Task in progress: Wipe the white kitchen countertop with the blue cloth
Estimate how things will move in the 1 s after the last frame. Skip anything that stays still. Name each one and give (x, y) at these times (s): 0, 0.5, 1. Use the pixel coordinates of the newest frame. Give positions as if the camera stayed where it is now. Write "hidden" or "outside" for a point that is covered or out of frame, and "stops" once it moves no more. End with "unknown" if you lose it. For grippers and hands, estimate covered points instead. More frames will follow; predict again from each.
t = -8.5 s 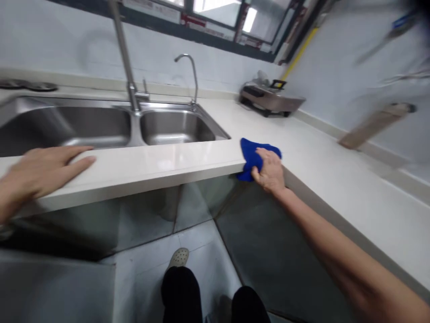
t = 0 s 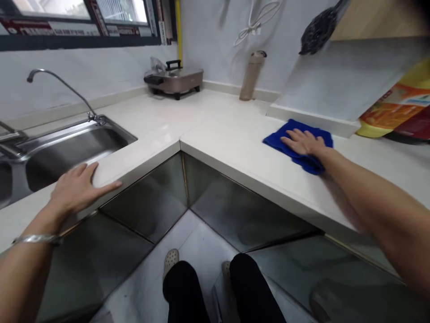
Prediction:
blue cloth: (298, 144) (314, 167) (336, 200)

